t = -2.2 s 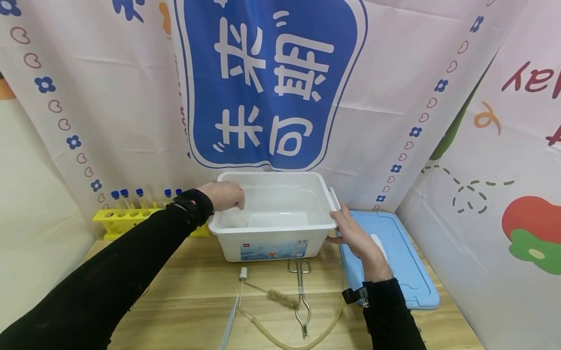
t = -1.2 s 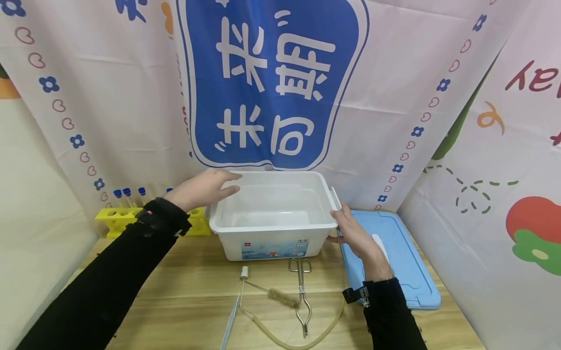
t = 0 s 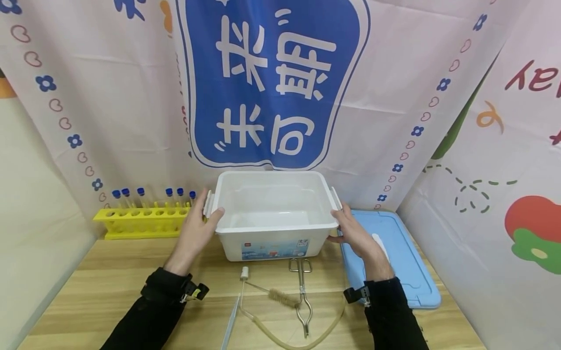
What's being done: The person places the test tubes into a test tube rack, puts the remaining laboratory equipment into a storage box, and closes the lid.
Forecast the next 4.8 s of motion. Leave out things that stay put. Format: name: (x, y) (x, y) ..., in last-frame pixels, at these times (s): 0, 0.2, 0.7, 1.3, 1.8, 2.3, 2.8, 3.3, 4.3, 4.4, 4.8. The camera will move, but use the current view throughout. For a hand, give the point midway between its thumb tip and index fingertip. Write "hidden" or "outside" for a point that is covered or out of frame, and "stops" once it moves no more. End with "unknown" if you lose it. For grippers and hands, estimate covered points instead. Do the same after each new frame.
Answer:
wire test tube brush: (273, 295) (273, 295) (273, 295) (273, 295) (273, 295) (273, 295) (273, 295) (268, 292) (287, 271) (286, 265) (288, 252)
right hand: (325, 203) (325, 203) (335, 203) (335, 205) (288, 249) (269, 278) (273, 298) (269, 292) (290, 275) (290, 270) (290, 255)

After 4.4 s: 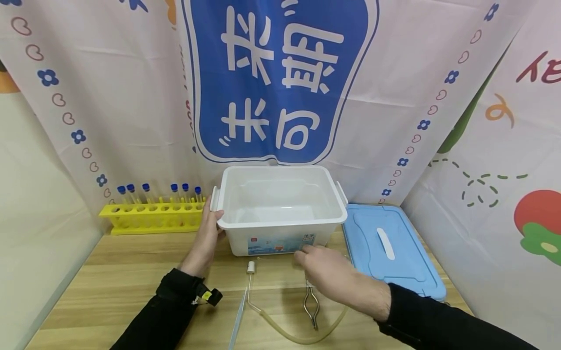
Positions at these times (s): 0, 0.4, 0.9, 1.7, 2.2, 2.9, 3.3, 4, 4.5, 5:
wire test tube brush: (293, 261) (295, 248) (293, 225) (293, 203) (293, 202) (289, 216) (290, 219) hidden hidden hidden
right hand: (296, 265) (297, 250) (296, 227) (294, 205) (292, 204) (288, 216) (286, 220) (289, 230) (289, 229) (282, 215)

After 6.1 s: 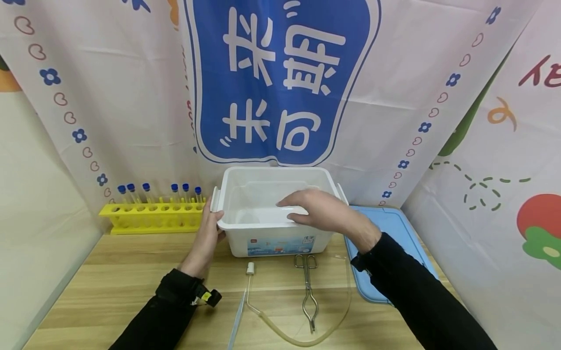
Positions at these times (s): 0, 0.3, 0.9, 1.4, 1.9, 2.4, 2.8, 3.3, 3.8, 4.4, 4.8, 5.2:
metal tweezers: (238, 319) (238, 319) (238, 319) (238, 319) (238, 319) (238, 319) (238, 319) (236, 329) (239, 328) (237, 320) (240, 316) (238, 297)
right hand: (276, 213) (270, 221) (261, 241) (252, 263) (245, 291) (236, 313) (231, 326) (233, 325) (237, 321) (234, 319) (235, 315) (235, 297)

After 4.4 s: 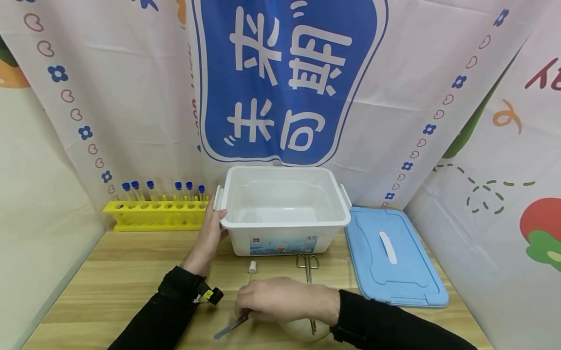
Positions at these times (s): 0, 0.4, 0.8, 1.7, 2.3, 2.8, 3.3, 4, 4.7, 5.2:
metal tweezers: (241, 319) (243, 315) (242, 296) (263, 230) (272, 195) (270, 189) (270, 192) (280, 216) hidden hidden
right hand: (237, 318) (237, 314) (238, 296) (258, 233) (266, 199) (265, 193) (265, 195) (277, 216) (287, 223) unknown

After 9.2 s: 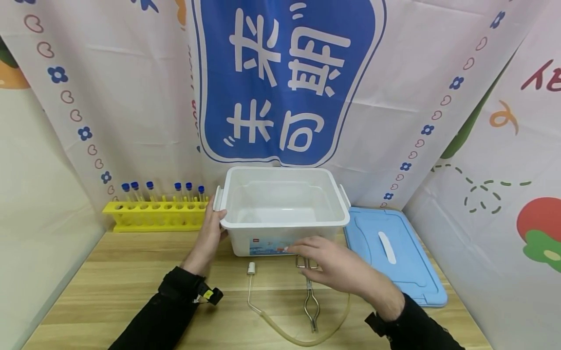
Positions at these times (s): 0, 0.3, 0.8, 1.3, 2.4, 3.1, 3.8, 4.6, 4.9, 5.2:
metal crucible tongs: (310, 290) (310, 290) (310, 290) (310, 290) (305, 287) (306, 287) (309, 285) (307, 270) (306, 259) (309, 249)
right hand: (286, 260) (287, 266) (294, 274) (300, 283) (299, 285) (302, 287) (304, 287) (302, 271) (300, 261) (303, 252)

